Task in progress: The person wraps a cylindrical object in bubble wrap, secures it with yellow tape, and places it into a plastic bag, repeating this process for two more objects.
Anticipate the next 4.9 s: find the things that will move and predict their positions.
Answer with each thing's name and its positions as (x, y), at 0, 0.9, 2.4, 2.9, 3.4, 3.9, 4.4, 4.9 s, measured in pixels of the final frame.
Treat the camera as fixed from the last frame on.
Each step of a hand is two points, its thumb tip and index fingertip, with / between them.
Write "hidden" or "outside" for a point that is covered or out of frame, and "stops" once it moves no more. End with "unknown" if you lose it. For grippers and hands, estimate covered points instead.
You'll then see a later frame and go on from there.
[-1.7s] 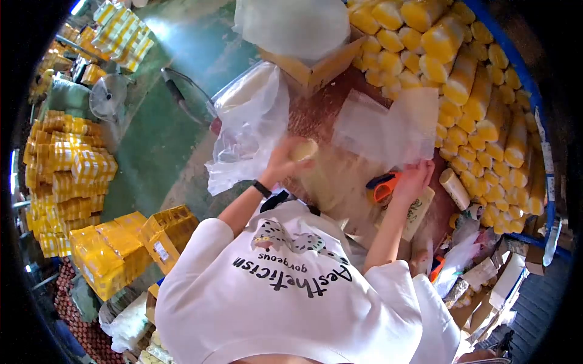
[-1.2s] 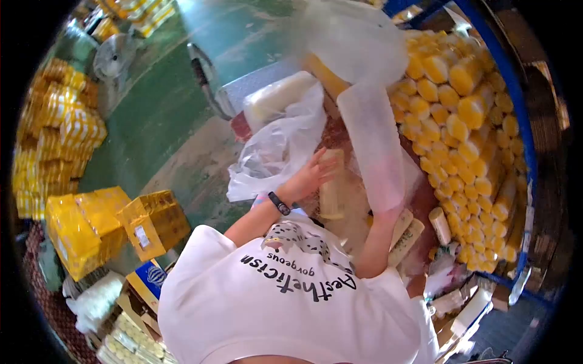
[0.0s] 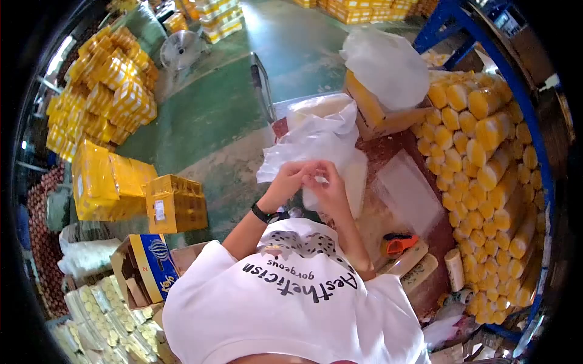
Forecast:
cream cylindrical roll with printed characters: (357, 206) (377, 200) (337, 210) (345, 213) (351, 207) (354, 219) (349, 214) (350, 215)
clear bubble wrap sleeve: (342, 187) (272, 104) (368, 157) (351, 189) (349, 212) (354, 217) stops
left hand: (312, 165)/(314, 175) (260, 112)/(237, 94) (322, 165)/(322, 165) (339, 206)/(340, 205) (350, 182)/(351, 184) (337, 213)/(346, 202) (345, 189)/(354, 193) (342, 191)/(349, 195)
right hand: (309, 176)/(316, 166) (380, 203)/(369, 191) (357, 165)/(352, 168) (365, 217)/(361, 221) (362, 216)/(368, 215) (372, 190)/(373, 187) (310, 224)/(332, 186) (303, 219)/(325, 187)

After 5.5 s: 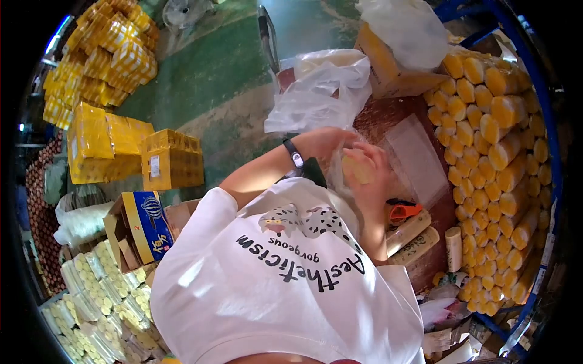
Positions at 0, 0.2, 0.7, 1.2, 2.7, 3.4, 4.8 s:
cream cylindrical roll with printed characters: (355, 167) (354, 163) (353, 167) (361, 166) (367, 166) (386, 177) (360, 189)
clear bubble wrap sleeve: (350, 167) (349, 167) (351, 169) (364, 166) (373, 156) (388, 171) (360, 188)
left hand: (355, 141)/(363, 149) (351, 138)/(359, 144) (350, 139)/(358, 146) (350, 137)/(358, 145) (359, 171)/(357, 166) (395, 142)/(392, 143) (337, 167)/(339, 163)
right hand: (345, 166)/(354, 145) (325, 159)/(342, 132) (358, 148)/(379, 125) (299, 160)/(319, 127) (349, 201)/(362, 202) (385, 204)/(386, 204) (382, 205)/(382, 202)

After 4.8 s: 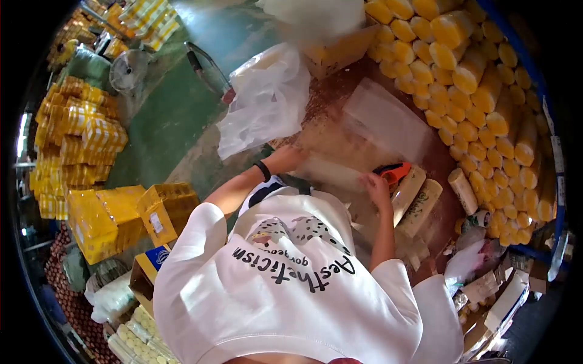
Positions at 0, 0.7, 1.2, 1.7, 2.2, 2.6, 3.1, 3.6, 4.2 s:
cream cylindrical roll with printed characters: (330, 174) (331, 167) (329, 167) (347, 148) (345, 144) (340, 145) stops
clear bubble wrap sleeve: (328, 173) (329, 165) (319, 162) (355, 148) (353, 144) (347, 146) (341, 150) stops
orange and blue tape dispenser with yellow tape: (392, 174) (392, 174) (392, 174) (392, 174) (394, 170) (419, 167) (361, 157) (357, 168) (329, 181)
left hand: (302, 162)/(303, 157) (312, 148)/(310, 142) (327, 174)/(341, 162) (353, 165)/(366, 156) (339, 160)/(355, 153) (330, 168)/(345, 158) (322, 139)/(327, 126) (331, 195)/(333, 182) (312, 174)/(314, 172)
right hand: (363, 179)/(363, 176) (362, 162)/(364, 164) (361, 165)/(364, 168) (313, 177)/(317, 167) (377, 167)/(391, 174) (399, 179)/(413, 171) (360, 173)/(371, 160) (357, 179)/(364, 169) (330, 197)/(340, 185)

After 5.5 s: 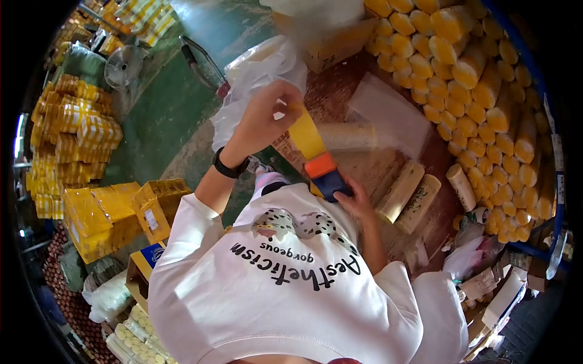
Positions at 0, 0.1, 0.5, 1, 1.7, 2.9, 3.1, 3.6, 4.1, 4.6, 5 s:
cream cylindrical roll with printed characters: (341, 136) (341, 136) (341, 136) (341, 136) (341, 136) (343, 131) (343, 122) (342, 119) (340, 129) (339, 104) (338, 103)
clear bubble wrap sleeve: (346, 136) (346, 136) (346, 136) (346, 136) (346, 136) (349, 126) (349, 117) (347, 113) (344, 123) (344, 99) (342, 96)
orange and blue tape dispenser with yellow tape: (327, 177) (328, 180) (319, 166) (275, 169) (330, 184) (321, 167) (320, 148) (323, 157) (326, 168) (322, 129) (319, 145)
left hand: (297, 109)/(298, 100) (304, 117)/(311, 110) (285, 98)/(295, 89) (234, 138)/(240, 128) (286, 120)/(292, 110) (311, 140)/(323, 119) (306, 138)/(319, 110) (310, 137)/(316, 112) (305, 149)/(317, 126) (307, 119)/(314, 94) (301, 119)/(306, 92)
right hand: (333, 196)/(335, 182) (327, 200)/(329, 180) (325, 164)/(321, 161) (286, 161)/(286, 163) (333, 204)/(338, 201) (320, 169)/(320, 177) (319, 150)/(322, 163) (322, 159)/(326, 168) (325, 167)/(331, 179) (322, 127)/(330, 146) (321, 142)/(322, 155)

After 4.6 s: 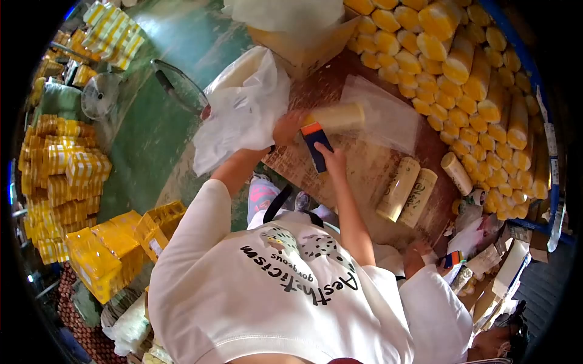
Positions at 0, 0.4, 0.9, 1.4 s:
cream cylindrical roll with printed characters: (331, 117) (331, 117) (331, 136) (325, 115)
clear bubble wrap sleeve: (337, 116) (337, 116) (337, 133) (331, 114)
orange and blue tape dispenser with yellow tape: (317, 146) (317, 166) (323, 177) (313, 156)
left hand: (300, 135)/(303, 107) (293, 136)/(294, 106) (306, 153)/(306, 118) (304, 142)/(294, 105)
right hand: (316, 143)/(326, 159) (319, 162)/(320, 172) (323, 175)/(332, 185) (313, 156)/(317, 168)

